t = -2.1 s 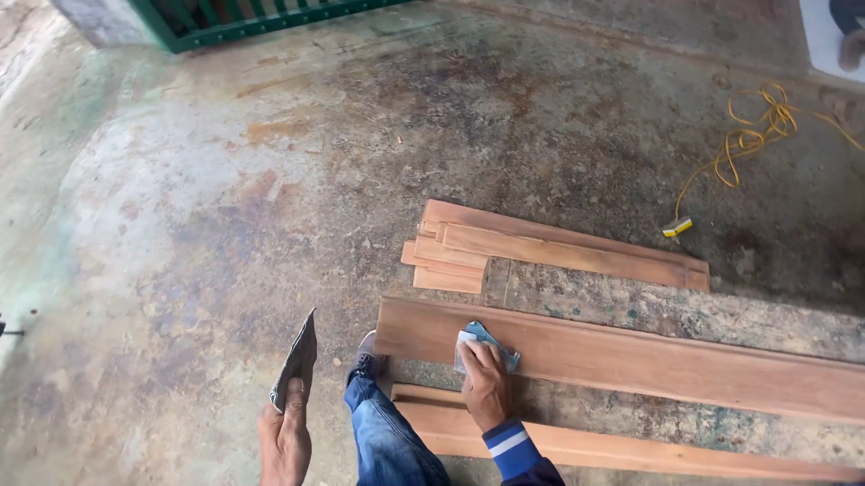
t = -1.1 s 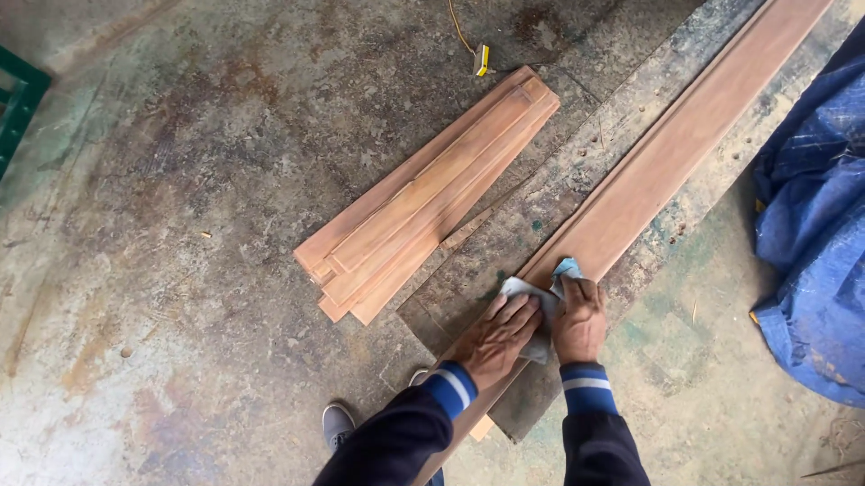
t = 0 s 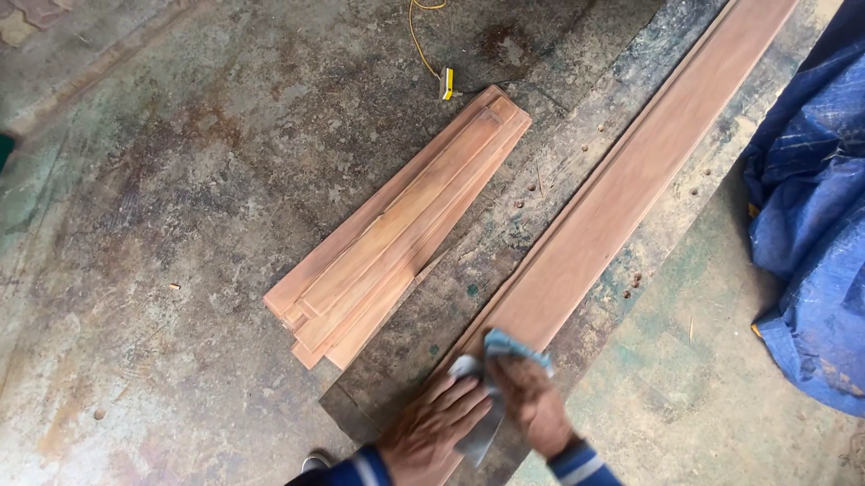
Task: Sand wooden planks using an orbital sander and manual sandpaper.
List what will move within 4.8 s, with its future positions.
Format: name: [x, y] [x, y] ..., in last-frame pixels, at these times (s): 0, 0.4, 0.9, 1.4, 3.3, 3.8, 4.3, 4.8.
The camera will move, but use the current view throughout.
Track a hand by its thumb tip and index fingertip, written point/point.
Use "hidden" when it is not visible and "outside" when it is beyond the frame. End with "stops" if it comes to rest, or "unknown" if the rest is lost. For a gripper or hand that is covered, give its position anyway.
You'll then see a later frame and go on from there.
gray sandpaper sheet: [476, 402] [509, 343] [552, 269] [501, 335] hidden hidden [453, 428] [436, 431]
folded blue sandpaper: [515, 351] [548, 297] [594, 221] [559, 242] [602, 201] [576, 209] [592, 243] [476, 398]
left hand: [472, 439]/[487, 395] [506, 368]/[519, 341] [537, 305]/[559, 276] [474, 371]/[499, 342] unknown
right hand: [497, 375]/[490, 356] [537, 321]/[530, 300] [573, 248]/[569, 237] [547, 268]/[539, 247] [568, 255]/[538, 252] [577, 232]/[555, 214] [593, 255]/[576, 248] [464, 443]/[452, 410]

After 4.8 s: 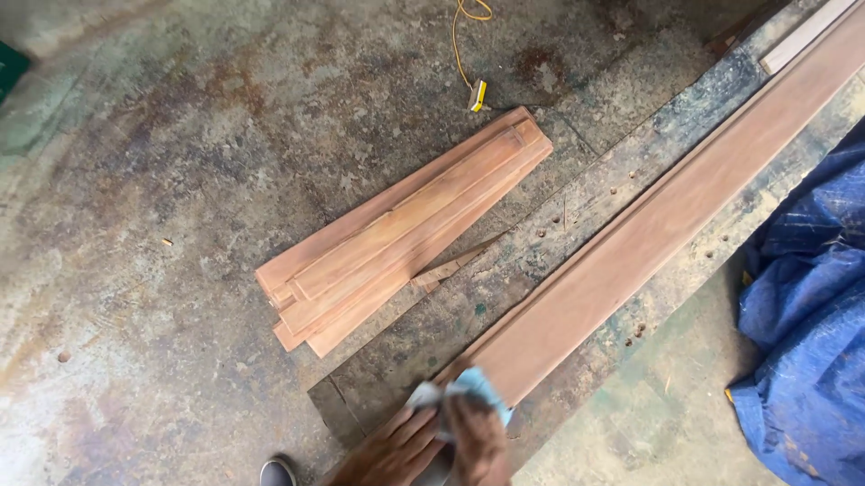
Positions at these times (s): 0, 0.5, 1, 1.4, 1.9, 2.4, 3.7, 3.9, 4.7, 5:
gray sandpaper sheet: [430, 418] [532, 348] [387, 452] outside outside outside outside outside outside outside
folded blue sandpaper: [477, 393] [586, 303] [447, 407] outside [422, 399] [429, 383] [372, 416] [356, 438] [388, 394] [372, 413]
left hand: [427, 473]/[435, 434] [519, 378]/[540, 344] [369, 485]/[394, 448] outside outside outside outside outside outside outside
right hand: [459, 433]/[452, 400] [563, 317]/[564, 300] [426, 440]/[422, 410] outside [387, 430]/[400, 397] [427, 404]/[397, 392] [376, 435]/[355, 438] [350, 458]/[335, 460] [384, 416]/[365, 415] [365, 443]/[347, 436]

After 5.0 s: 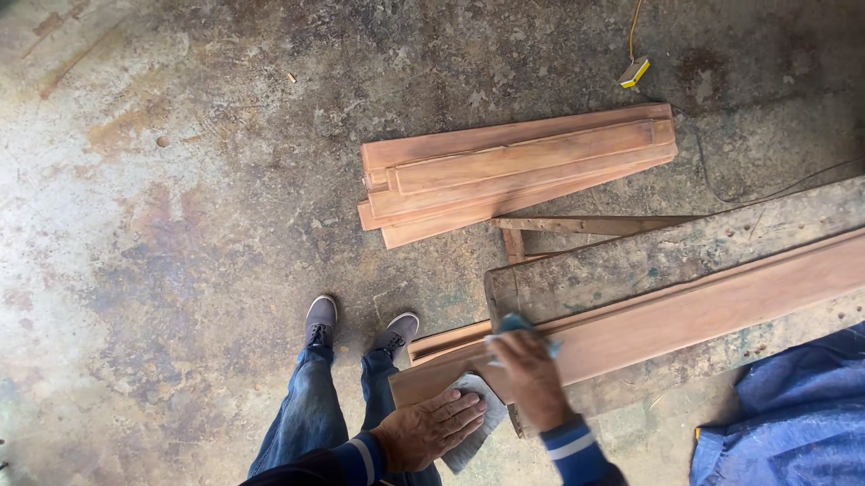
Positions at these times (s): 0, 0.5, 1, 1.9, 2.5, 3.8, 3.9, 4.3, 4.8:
gray sandpaper sheet: [473, 417] [470, 414] [470, 411] [517, 379] [557, 373] [436, 408] [480, 403] [400, 415] [418, 406]
folded blue sandpaper: [518, 335] [576, 316] [680, 316] [567, 369] [614, 376] [543, 396] [565, 388] [485, 412] [494, 386]
left hand: [453, 446]/[480, 418] [450, 447]/[476, 418] [451, 439]/[472, 419] [490, 394]/[528, 379] [542, 390]/[566, 372] [411, 421]/[447, 410] [453, 411]/[487, 402] [377, 429]/[413, 419] [386, 422]/[427, 402]
right hand: [498, 355]/[490, 344] [567, 334]/[550, 323] [663, 317]/[664, 304] [543, 386]/[541, 362] [599, 382]/[603, 361] [526, 414]/[525, 386] [536, 389]/[548, 372] [461, 422]/[464, 405] [470, 409]/[471, 381]

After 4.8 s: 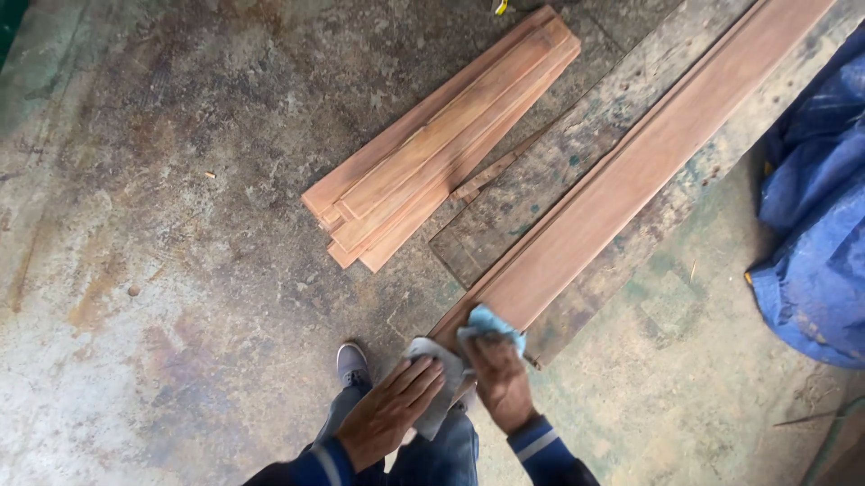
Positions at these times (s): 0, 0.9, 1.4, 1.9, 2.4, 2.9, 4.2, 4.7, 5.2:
gray sandpaper sheet: [435, 382] [485, 325] [485, 328] [474, 324] [476, 326] [480, 327] [439, 349] [412, 386] [474, 303]
folded blue sandpaper: [491, 329] [618, 207] [632, 190] [647, 171] [589, 212] [557, 244] hidden hidden [622, 118]
left hand: [417, 410]/[440, 374] [501, 347]/[488, 311] [498, 349]/[487, 312] [495, 337]/[472, 311] [499, 335]/[475, 313] [504, 338]/[477, 313] [474, 338]/[438, 337] [448, 365]/[411, 368] [496, 312]/[468, 296]
right hand: [483, 360]/[467, 336] [559, 270]/[543, 257] [625, 210]/[613, 199] [641, 187]/[629, 181] [593, 229]/[576, 225] [561, 262]/[545, 259] unknown

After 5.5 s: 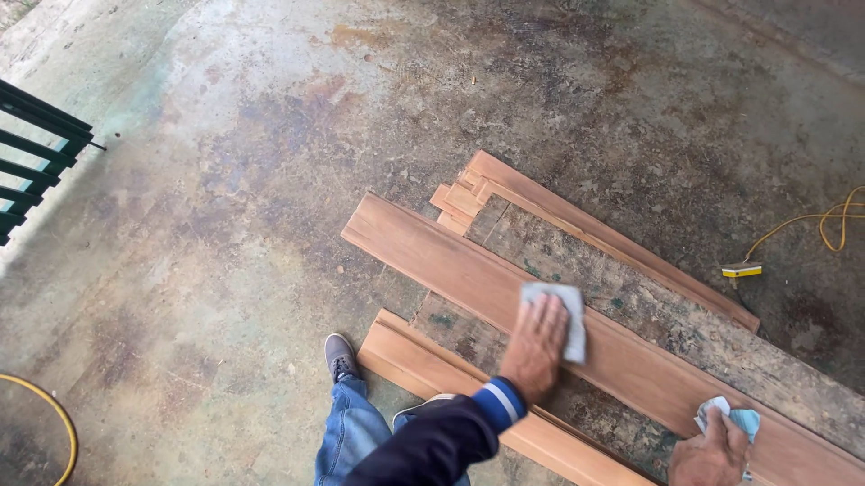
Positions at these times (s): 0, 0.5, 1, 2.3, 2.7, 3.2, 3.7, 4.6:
gray sandpaper sheet: [554, 319] [414, 260] [410, 266] [400, 264] [398, 262] [396, 258] stops
folded blue sandpaper: [729, 421] [705, 409] [600, 336] [550, 311] [469, 281] [554, 336] [641, 428] [505, 337]
left hand: [553, 349]/[564, 310] [422, 295]/[423, 253] [422, 297]/[417, 258] [415, 293]/[409, 254] [410, 293]/[405, 254] [408, 291]/[404, 252] [405, 294]/[402, 254] [399, 293]/[396, 255]
right hand: [703, 434]/[707, 418] [673, 405]/[676, 393] [582, 346]/[581, 330] [534, 322]/[537, 310] [466, 294]/[468, 277] [539, 342]/[548, 328] [625, 435]/[631, 420] [494, 351]/[500, 329]

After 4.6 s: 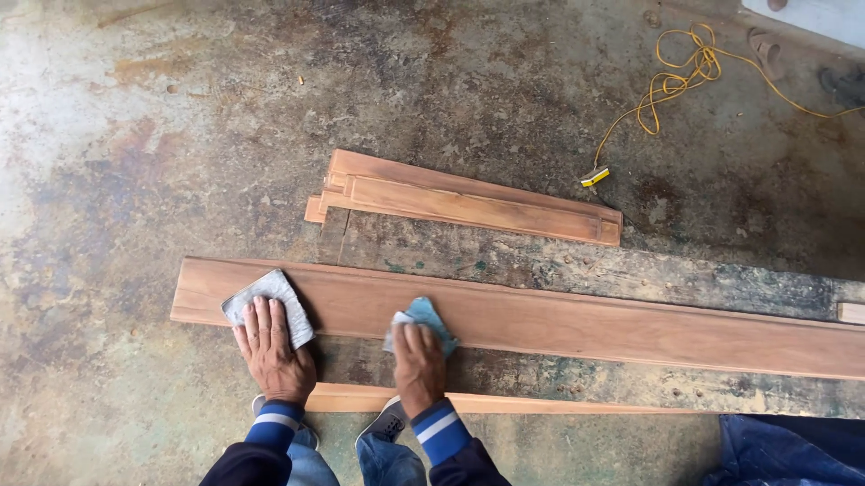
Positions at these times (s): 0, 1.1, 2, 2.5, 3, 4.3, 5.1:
gray sandpaper sheet: [269, 308] [272, 311] [199, 285] [140, 203] [247, 91] [537, 318] [534, 315]
folded blue sandpaper: [420, 324] [571, 339] [336, 296] [301, 297] [272, 267] [312, 281] [406, 284]
left hand: [295, 336]/[274, 301] [297, 333]/[277, 300] [178, 324]/[187, 275] [109, 227]/[135, 193] [219, 100]/[259, 87] [503, 295]/[547, 329] [506, 297]/[542, 332]
right hand: [416, 341]/[412, 320] [555, 354]/[557, 333] [335, 311]/[324, 288] [298, 315]/[296, 283] [248, 272]/[263, 249] [304, 262]/[321, 268] [386, 261]/[407, 270]

